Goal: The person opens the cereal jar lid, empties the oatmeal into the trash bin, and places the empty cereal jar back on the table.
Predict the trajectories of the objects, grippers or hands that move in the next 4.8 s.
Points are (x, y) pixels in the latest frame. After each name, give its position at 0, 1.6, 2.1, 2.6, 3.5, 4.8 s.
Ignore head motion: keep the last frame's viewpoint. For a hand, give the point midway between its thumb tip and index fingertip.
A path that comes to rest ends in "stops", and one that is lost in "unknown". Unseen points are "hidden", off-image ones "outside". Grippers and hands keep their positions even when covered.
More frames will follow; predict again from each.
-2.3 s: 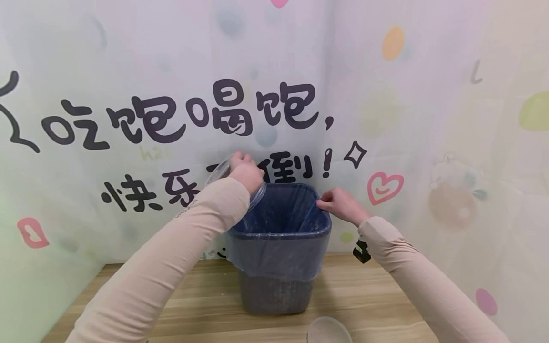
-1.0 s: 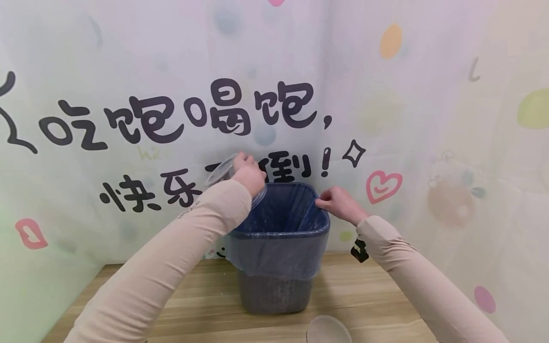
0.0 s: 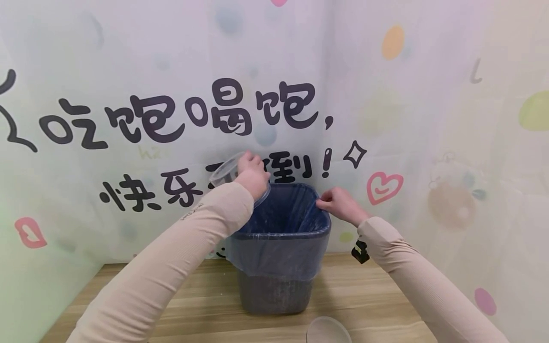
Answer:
clear plastic cereal jar: (239, 180) (253, 181) (255, 188) (250, 184) (240, 178) (221, 180)

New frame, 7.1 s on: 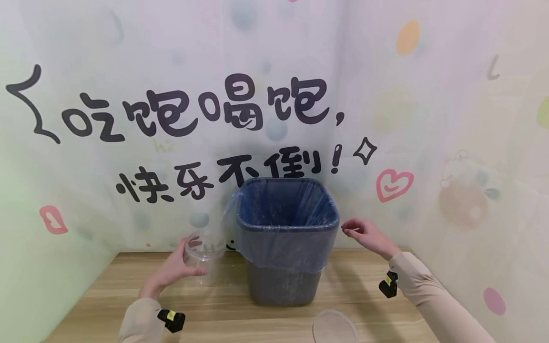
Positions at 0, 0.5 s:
clear plastic cereal jar: (204, 260) (212, 282)
left hand: (203, 253) (209, 275)

